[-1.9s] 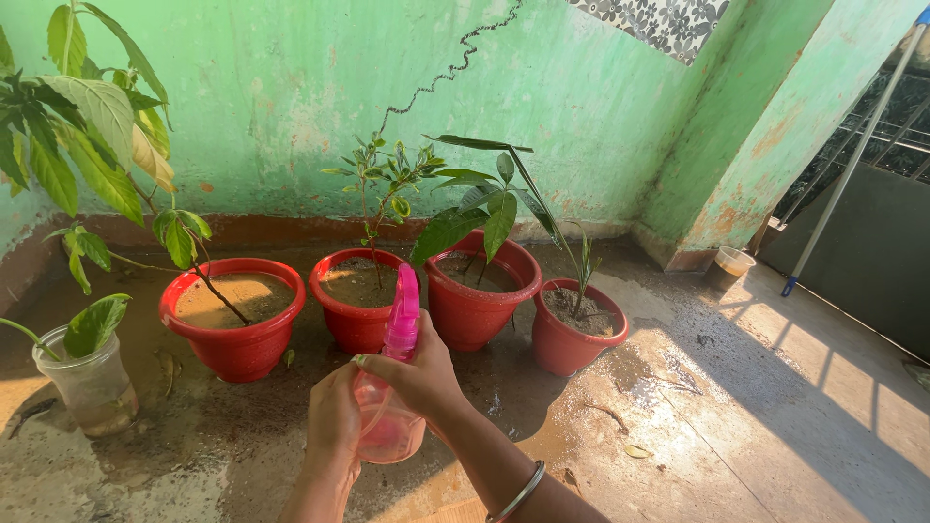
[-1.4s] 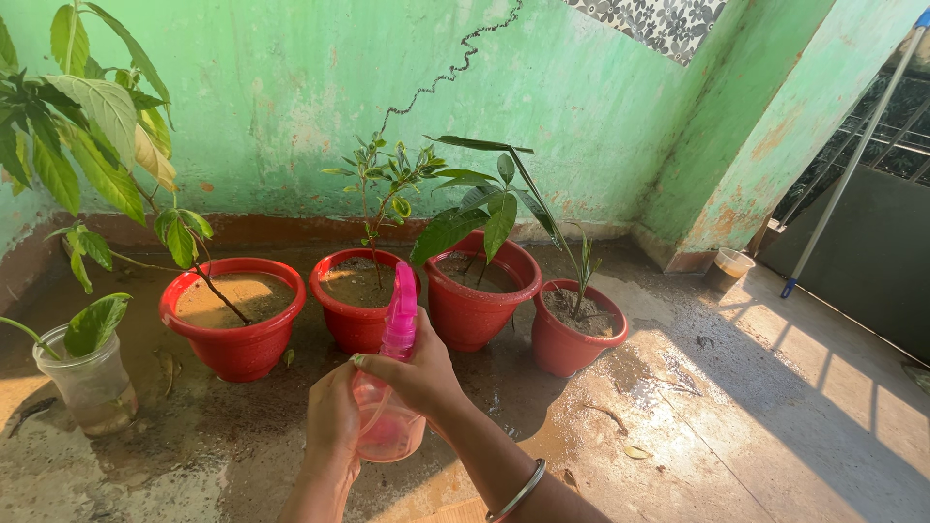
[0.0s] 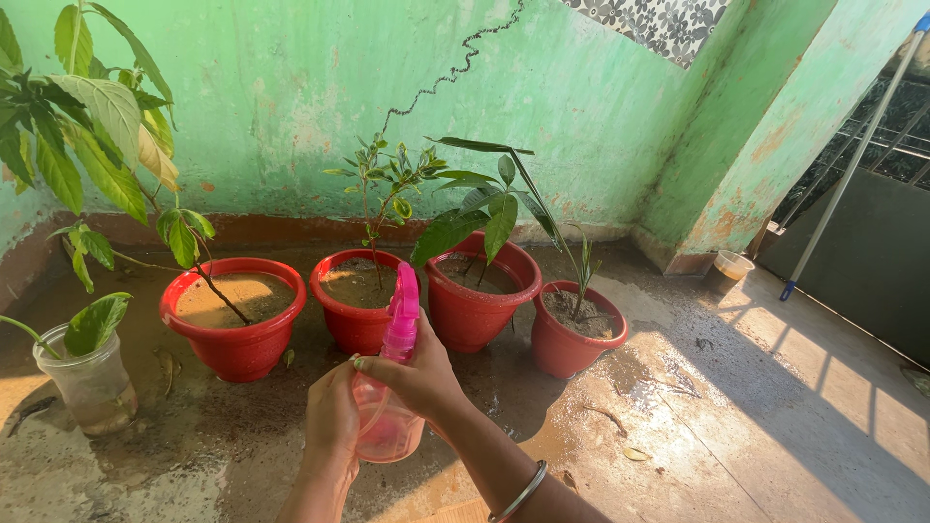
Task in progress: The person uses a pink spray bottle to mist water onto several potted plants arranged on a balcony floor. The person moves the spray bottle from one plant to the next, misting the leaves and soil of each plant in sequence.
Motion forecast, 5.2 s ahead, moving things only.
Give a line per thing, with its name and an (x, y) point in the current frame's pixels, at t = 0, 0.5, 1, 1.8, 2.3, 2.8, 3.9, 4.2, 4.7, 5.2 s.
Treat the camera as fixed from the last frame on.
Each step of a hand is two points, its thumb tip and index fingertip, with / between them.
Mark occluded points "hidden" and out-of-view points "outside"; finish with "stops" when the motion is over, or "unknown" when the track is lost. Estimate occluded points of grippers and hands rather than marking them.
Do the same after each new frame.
pink spray bottle: (392, 373) (393, 373) (393, 375) (396, 374) (410, 374) (466, 367) (512, 353) (508, 349) (518, 354) (534, 358)
right hand: (361, 363)/(386, 301) (360, 362)/(386, 302) (360, 361)/(387, 310) (363, 361)/(390, 307) (378, 366)/(404, 297) (441, 367)/(454, 306) (489, 347)/(502, 296) (488, 346)/(498, 294) (502, 349)/(505, 295) (518, 351)/(522, 299)

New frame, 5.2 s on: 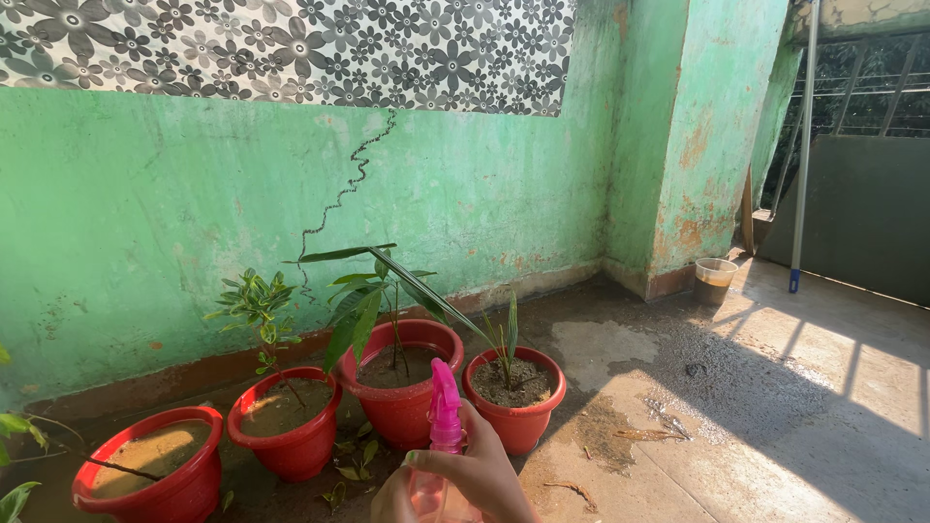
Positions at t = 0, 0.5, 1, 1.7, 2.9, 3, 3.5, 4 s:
pink spray bottle: (442, 462) (445, 464) (444, 463) (428, 438) (425, 417) stops
right hand: (414, 462)/(430, 400) (416, 462)/(426, 405) (414, 459)/(426, 401) (395, 425)/(415, 381) (387, 407)/(412, 369) stops

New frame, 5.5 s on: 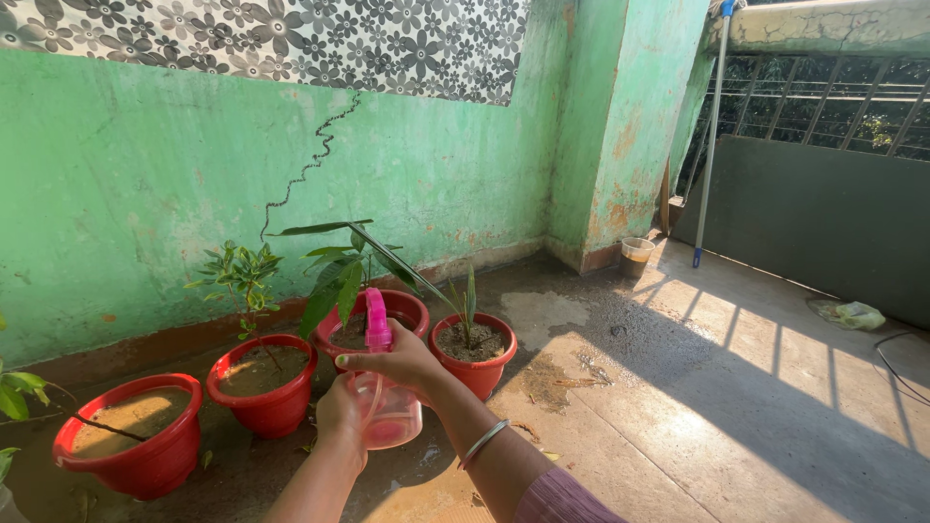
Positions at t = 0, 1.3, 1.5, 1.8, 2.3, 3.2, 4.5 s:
pink spray bottle: (384, 375) (388, 376) (390, 375) (390, 376) (394, 377) (408, 380) (464, 388)
left hand: (351, 370)/(372, 373) (353, 372)/(377, 371) (356, 372)/(378, 373) (356, 372)/(380, 372) (360, 374)/(382, 379) (373, 378)/(397, 383) (433, 380)/(455, 390)
right hand: (344, 365)/(359, 326) (361, 378)/(370, 318) (360, 375)/(376, 318) (362, 375)/(376, 321) (366, 375)/(381, 321) (380, 374)/(397, 336) (441, 377)/(463, 342)

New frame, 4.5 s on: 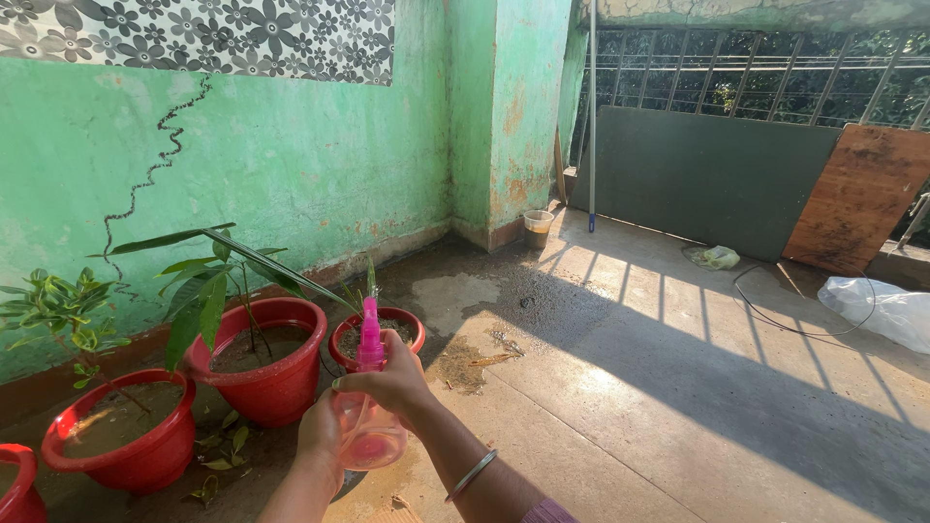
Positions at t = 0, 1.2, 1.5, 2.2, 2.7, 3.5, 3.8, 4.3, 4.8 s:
left hand: (336, 388)/(363, 394) (333, 388)/(359, 399) (336, 380)/(361, 386) (344, 368)/(366, 371) (345, 372)/(369, 377) (344, 375)/(369, 380) (343, 376)/(366, 382) stops
right hand: (337, 386)/(361, 343) (333, 392)/(359, 346) (336, 383)/(360, 341) (343, 367)/(364, 334) (343, 372)/(364, 335) (342, 374)/(361, 343) stops

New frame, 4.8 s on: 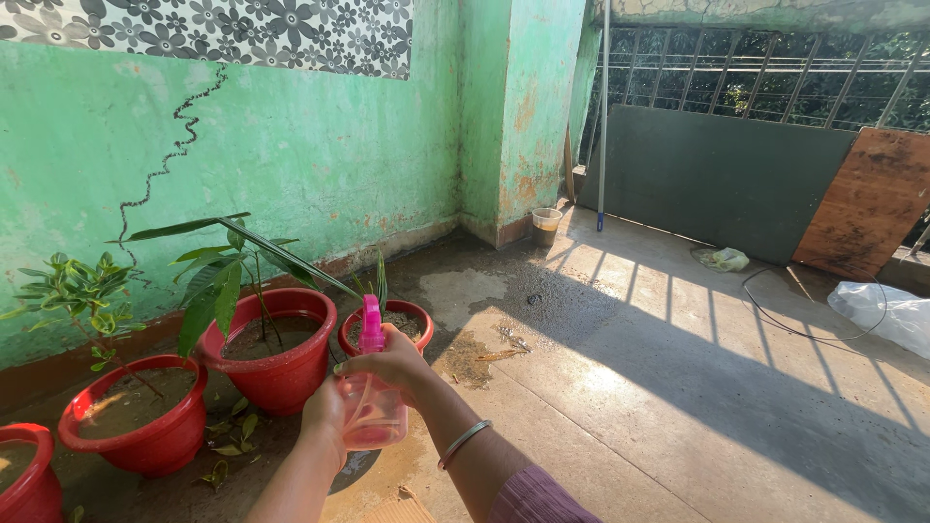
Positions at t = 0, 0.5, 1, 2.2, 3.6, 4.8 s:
pink spray bottle: (372, 379) (374, 378) (377, 376) (373, 379) (332, 376) (298, 414)
left hand: (343, 374)/(369, 378) (345, 374)/(365, 379) (350, 369)/(374, 374) (345, 369)/(369, 378) (300, 369)/(329, 376) (262, 416)/(287, 411)
right hand: (343, 371)/(360, 338) (346, 371)/(364, 341) (348, 367)/(369, 336) (346, 371)/(367, 342) (299, 369)/(319, 338) (263, 418)/(279, 355)

